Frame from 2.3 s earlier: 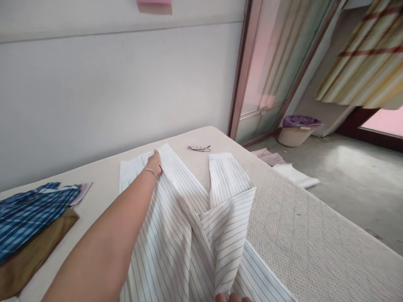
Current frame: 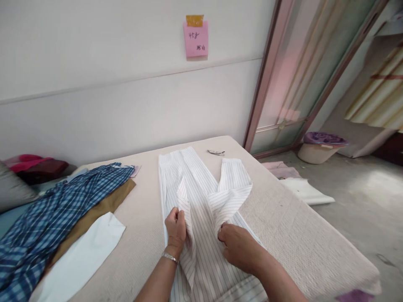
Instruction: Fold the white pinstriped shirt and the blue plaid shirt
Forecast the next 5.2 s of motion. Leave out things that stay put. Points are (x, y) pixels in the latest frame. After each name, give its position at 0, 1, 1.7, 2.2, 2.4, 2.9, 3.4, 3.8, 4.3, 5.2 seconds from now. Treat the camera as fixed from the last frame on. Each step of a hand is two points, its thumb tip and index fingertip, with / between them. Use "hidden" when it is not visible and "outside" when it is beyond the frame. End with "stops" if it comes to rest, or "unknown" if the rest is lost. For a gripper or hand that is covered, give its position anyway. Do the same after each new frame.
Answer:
white pinstriped shirt: (201, 218) (193, 210) (205, 220) (205, 220) (206, 220) (204, 222) (207, 221) (213, 227) (201, 202) (197, 217)
left hand: (181, 211)/(177, 220) (182, 211)/(180, 220) (189, 209)/(189, 217) (196, 211)/(198, 209) (197, 211)/(199, 206) (198, 212)/(201, 203) (202, 214)/(204, 207) (212, 203)/(213, 201) (249, 184)/(248, 182) (157, 189)/(158, 190)
right hand: (234, 250)/(229, 253) (202, 200)/(195, 193) (231, 189)/(233, 190) (232, 181)/(232, 178) (229, 182)/(234, 179) (213, 204)/(213, 203) (229, 198)/(228, 202) (251, 194)/(254, 195) (258, 186)/(260, 190) (220, 228)/(224, 218)

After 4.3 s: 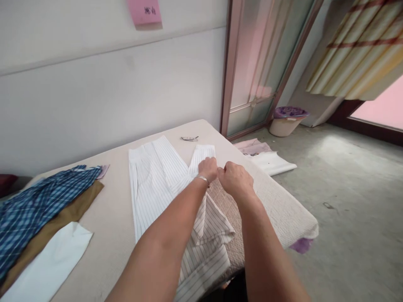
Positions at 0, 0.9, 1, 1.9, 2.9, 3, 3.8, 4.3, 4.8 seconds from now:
white pinstriped shirt: (170, 193) (167, 209) (169, 207) (167, 200) (170, 198) (171, 198) (171, 196) (172, 201) (177, 211)
left hand: (218, 166)/(216, 165) (124, 188)/(124, 190) (125, 183)/(126, 185) (141, 133)/(142, 135) (157, 156)/(160, 150) (158, 155)/(161, 152) (165, 150)/(168, 147) (173, 159)/(170, 154) (172, 205)/(181, 193)
right hand: (221, 168)/(224, 171) (188, 215)/(193, 204) unknown

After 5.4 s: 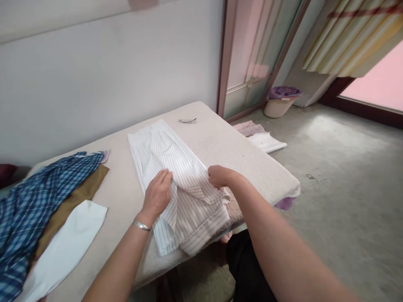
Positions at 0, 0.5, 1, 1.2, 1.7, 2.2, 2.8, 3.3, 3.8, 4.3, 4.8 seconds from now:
white pinstriped shirt: (179, 183) (172, 185) (173, 184) (174, 185) (174, 184) (175, 184) (173, 185) (173, 186) (172, 179) (172, 175) (164, 168)
left hand: (164, 185)/(170, 176) (157, 230)/(158, 242) (160, 235)/(157, 250) (162, 236)/(159, 248) (163, 237)/(160, 247) (163, 237)/(160, 247) (155, 238)/(154, 253) (170, 247)/(170, 233) (170, 253)/(170, 239) (153, 176)/(152, 168) (161, 163)/(158, 155)
right hand: (213, 185)/(211, 185) (215, 193)/(218, 191) (218, 195)/(225, 196) (216, 195)/(225, 197) (217, 192)/(225, 193) (217, 190)/(224, 190) (229, 194)/(230, 191) (211, 191)/(212, 195) (174, 204)/(171, 198) (161, 205)/(158, 191) (161, 182)/(156, 179)

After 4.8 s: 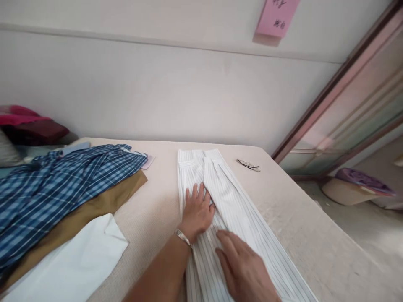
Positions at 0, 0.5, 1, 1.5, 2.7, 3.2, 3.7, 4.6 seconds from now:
white pinstriped shirt: (222, 218) (215, 232) (222, 213) (211, 195) (212, 221) (222, 217) (219, 213) (215, 215)
left hand: (213, 204)/(209, 189) (209, 201)/(209, 191) (216, 203)/(213, 190) (214, 203)/(215, 192) (177, 163)/(192, 167) (189, 172)/(190, 171) (187, 172)/(189, 169) (186, 177)/(178, 176)
right hand: (221, 247)/(212, 235) (214, 197)/(210, 199) (204, 155)/(202, 151) (189, 152)/(194, 149) (204, 203)/(212, 196) (232, 169)/(238, 171) (227, 165)/(230, 163) (232, 168)/(234, 167)

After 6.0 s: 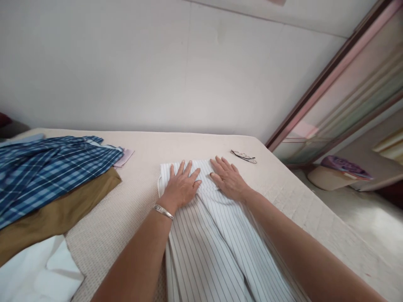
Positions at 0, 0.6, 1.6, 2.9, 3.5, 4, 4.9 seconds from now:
white pinstriped shirt: (211, 226) (212, 224) (207, 231) outside hidden outside outside
left hand: (201, 180)/(203, 168) (162, 166)/(157, 165) (186, 175)/(181, 162) unknown
right hand: (211, 174)/(210, 162) (225, 161)/(226, 158) (201, 172)/(204, 160) outside unknown

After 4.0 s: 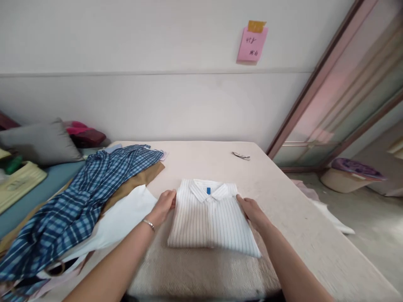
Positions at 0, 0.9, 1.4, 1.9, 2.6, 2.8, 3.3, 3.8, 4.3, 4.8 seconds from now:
white pinstriped shirt: (211, 218) (211, 216) (210, 214) (211, 215) (208, 212) (208, 212) (209, 214) (223, 215) (295, 233) (294, 235)
left hand: (179, 188)/(178, 195) (184, 190)/(185, 191) (186, 183)/(186, 190) (197, 194)/(195, 181) (201, 236)/(201, 214) (199, 234)/(201, 215) (180, 212)/(178, 214) (200, 217)/(199, 218) (268, 230)/(266, 231) (253, 204)/(249, 208)
right hand: (238, 191)/(241, 202) (242, 192)/(241, 197) (240, 187)/(237, 193) (232, 190)/(234, 190) (212, 213)/(224, 200) (213, 216)/(224, 201) (236, 210)/(242, 220) (255, 207)/(256, 212) (332, 224)/(336, 230) (332, 224)/(340, 232)

